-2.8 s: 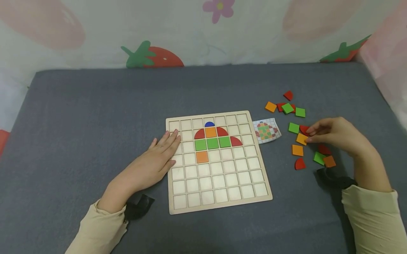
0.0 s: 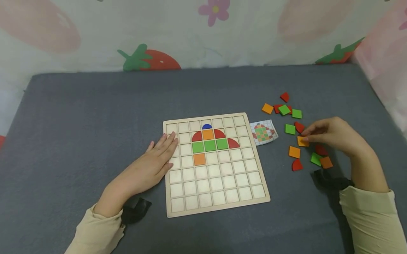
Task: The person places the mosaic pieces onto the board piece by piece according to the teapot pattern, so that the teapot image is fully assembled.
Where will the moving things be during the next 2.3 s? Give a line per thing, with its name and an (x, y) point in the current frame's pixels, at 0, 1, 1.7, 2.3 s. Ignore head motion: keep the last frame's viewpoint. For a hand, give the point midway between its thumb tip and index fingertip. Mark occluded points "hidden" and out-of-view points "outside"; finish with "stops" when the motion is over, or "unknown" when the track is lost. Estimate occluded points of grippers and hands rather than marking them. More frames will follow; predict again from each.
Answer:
right hand: (292, 137) (282, 132) (283, 133) (279, 129)

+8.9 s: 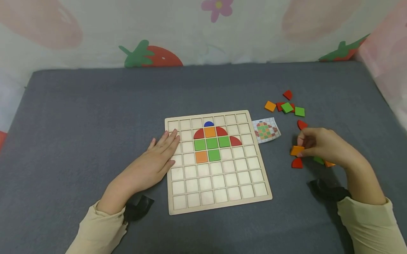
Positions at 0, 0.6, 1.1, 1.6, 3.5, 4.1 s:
orange square tile: (297, 150) (294, 144) (283, 147) (252, 150) (228, 152) (227, 153)
right hand: (289, 150) (284, 144) (274, 145) (246, 147) (227, 149) (227, 148)

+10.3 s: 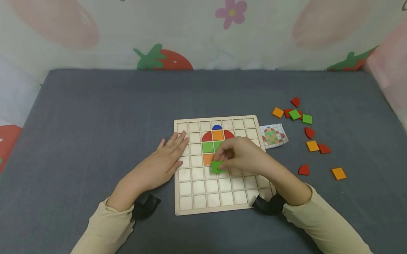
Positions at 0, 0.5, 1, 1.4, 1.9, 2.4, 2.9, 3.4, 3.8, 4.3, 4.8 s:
orange square tile: (312, 146) (312, 146) (312, 146) (312, 146) (312, 146) (312, 145) (312, 145) (312, 145) (312, 145) (309, 146) (304, 151)

